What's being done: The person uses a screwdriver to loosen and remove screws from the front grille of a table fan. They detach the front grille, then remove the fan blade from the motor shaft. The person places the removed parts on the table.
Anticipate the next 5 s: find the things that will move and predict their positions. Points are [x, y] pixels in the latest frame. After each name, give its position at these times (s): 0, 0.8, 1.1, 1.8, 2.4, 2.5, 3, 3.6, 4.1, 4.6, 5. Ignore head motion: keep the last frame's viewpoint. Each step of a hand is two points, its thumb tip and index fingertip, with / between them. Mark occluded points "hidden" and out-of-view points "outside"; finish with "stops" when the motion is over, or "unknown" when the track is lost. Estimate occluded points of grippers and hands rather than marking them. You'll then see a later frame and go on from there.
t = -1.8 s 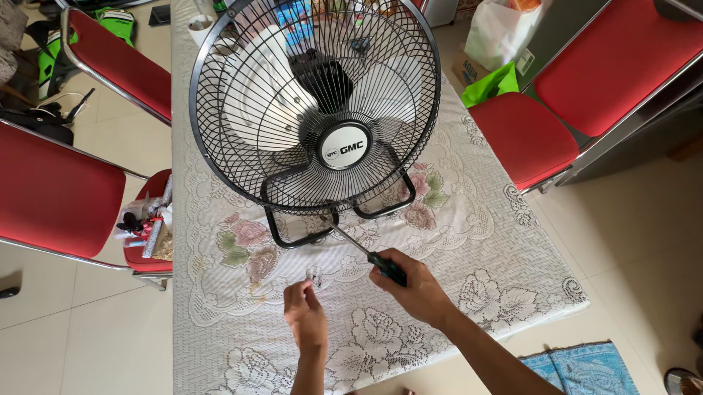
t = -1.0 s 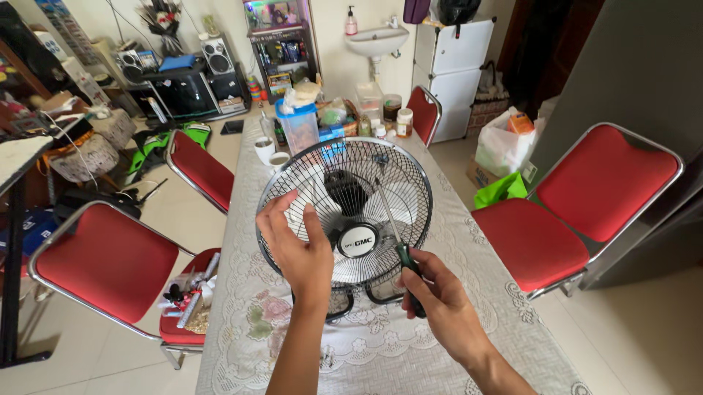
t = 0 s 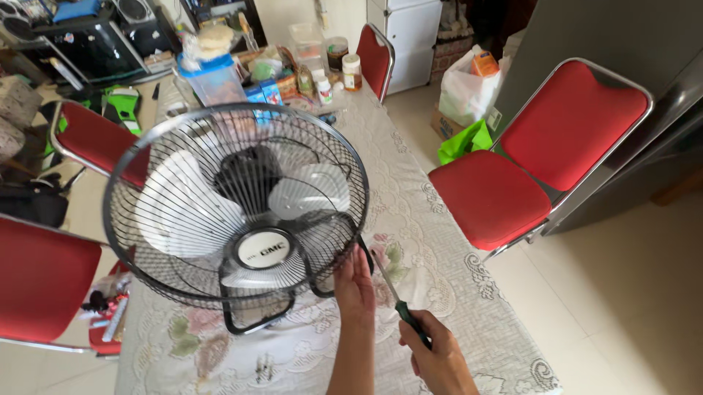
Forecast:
black wire-grille table fan: [244, 211] [236, 191] [231, 188] [236, 188] [239, 179] [238, 177] [239, 180] [242, 180] [244, 180] stops
green-handled screwdriver: [401, 306] [389, 298] [387, 302] [378, 308] [377, 307] [377, 307] [375, 306] [374, 302] [372, 299] [376, 299] [369, 301]
right hand: [402, 326]/[400, 325] [393, 314]/[395, 312] [389, 319]/[391, 311] [379, 326]/[382, 322] [379, 326]/[381, 317] [379, 326]/[382, 314] [395, 305]/[375, 316] [371, 323]/[384, 303] [374, 314]/[382, 313] [393, 308]/[382, 321] [364, 324]/[379, 317]

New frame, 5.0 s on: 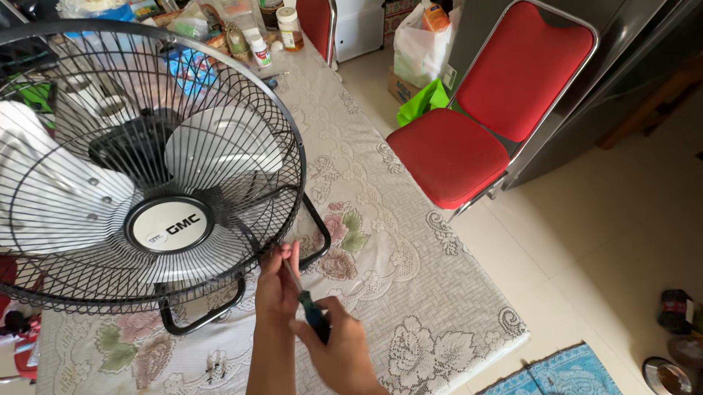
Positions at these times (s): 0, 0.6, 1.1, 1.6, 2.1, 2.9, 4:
green-handled screwdriver: [304, 296] [305, 294] [306, 285] [307, 289] [308, 294] [312, 281] [311, 286]
right hand: [299, 324]/[318, 312] [302, 320]/[325, 304] [317, 306]/[329, 298] [317, 301]/[315, 304] [324, 305]/[311, 309] [320, 305]/[332, 291] [318, 305]/[318, 307]

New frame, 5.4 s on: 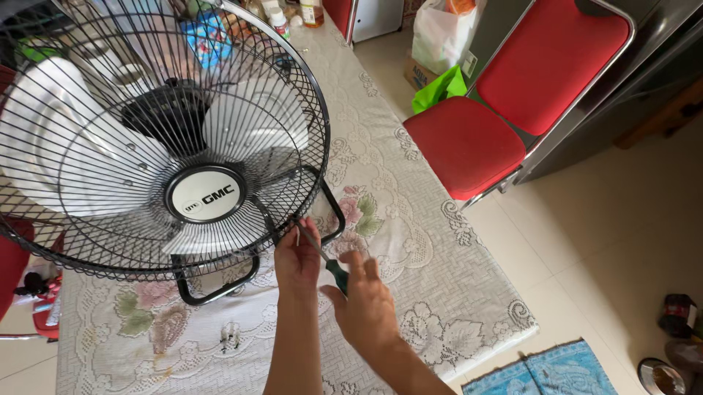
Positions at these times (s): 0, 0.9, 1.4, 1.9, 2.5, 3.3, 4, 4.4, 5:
right hand: [330, 290]/[346, 261] [331, 282]/[343, 272] [330, 283]/[342, 270] [327, 278]/[342, 266] [330, 279]/[340, 263] [338, 271]/[330, 284] [333, 279]/[341, 281] [325, 283]/[339, 259] [329, 284]/[340, 265]

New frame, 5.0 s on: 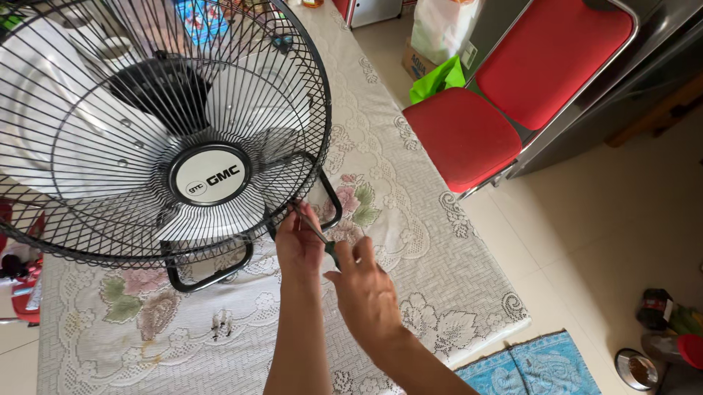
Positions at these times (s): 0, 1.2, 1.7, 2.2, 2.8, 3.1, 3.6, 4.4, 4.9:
green-handled screwdriver: [330, 246] [327, 254] [328, 250] [333, 251] [330, 252] [334, 251] [333, 252] [326, 264] [324, 263]
right hand: [331, 273]/[343, 254] [336, 272]/[348, 256] [334, 274]/[347, 253] [342, 271]/[356, 267] [337, 262]/[327, 279] [336, 277]/[354, 260] [340, 277]/[353, 257] [332, 281]/[328, 291] [336, 270]/[333, 287]

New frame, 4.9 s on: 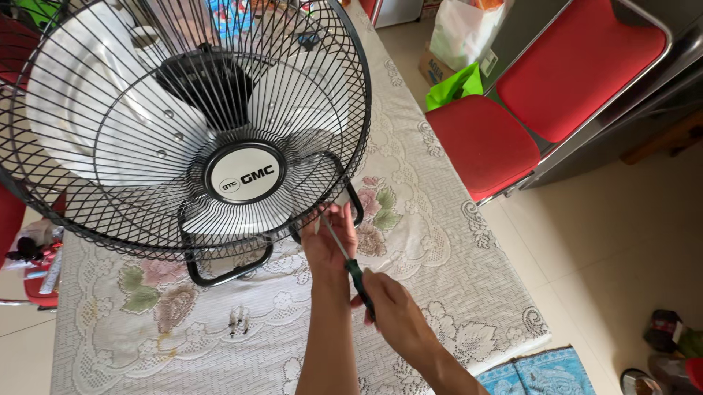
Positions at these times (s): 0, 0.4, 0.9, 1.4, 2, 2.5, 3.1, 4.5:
black wire-grille table fan: [209, 116] [214, 116] [210, 116] [210, 117] [213, 114] [213, 117] [209, 122] [201, 134]
green-handled screwdriver: [350, 264] [356, 255] [355, 255] [356, 256] [355, 257] [354, 262] [367, 274] [356, 253]
left hand: [316, 210]/[323, 209] [320, 209]/[326, 204] [319, 213]/[322, 210] [316, 216]/[321, 209] [318, 214]/[324, 210] [317, 215]/[324, 209] [319, 218]/[322, 213] [271, 307]/[275, 305]
right hand: [363, 272]/[358, 289] [354, 279]/[373, 259] [363, 277]/[371, 257] [362, 280]/[377, 274] [361, 284]/[374, 275] [360, 286]/[373, 281] [373, 296]/[386, 283] [333, 281]/[335, 272]

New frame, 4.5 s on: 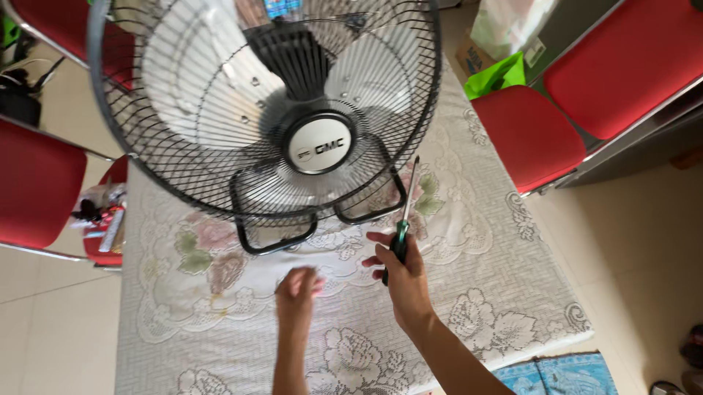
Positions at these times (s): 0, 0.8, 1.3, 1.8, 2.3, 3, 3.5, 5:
black wire-grille table fan: [281, 101] [281, 101] [281, 101] [315, 82] [295, 87] [283, 83] [282, 86] [284, 93]
green-handled screwdriver: [403, 225] [358, 281] [341, 115] outside [254, 6] [237, 22] [235, 26] outside
left hand: [313, 271]/[316, 270] [250, 305]/[253, 297] [99, 51]/[87, 29] outside outside outside outside [203, 46]/outside
right hand: [380, 249]/[381, 241] [336, 307]/[344, 305] [340, 160]/[344, 143] [305, 40]/outside [270, 59]/[283, 9] [247, 71]/[266, 25] [242, 69]/[264, 26] outside

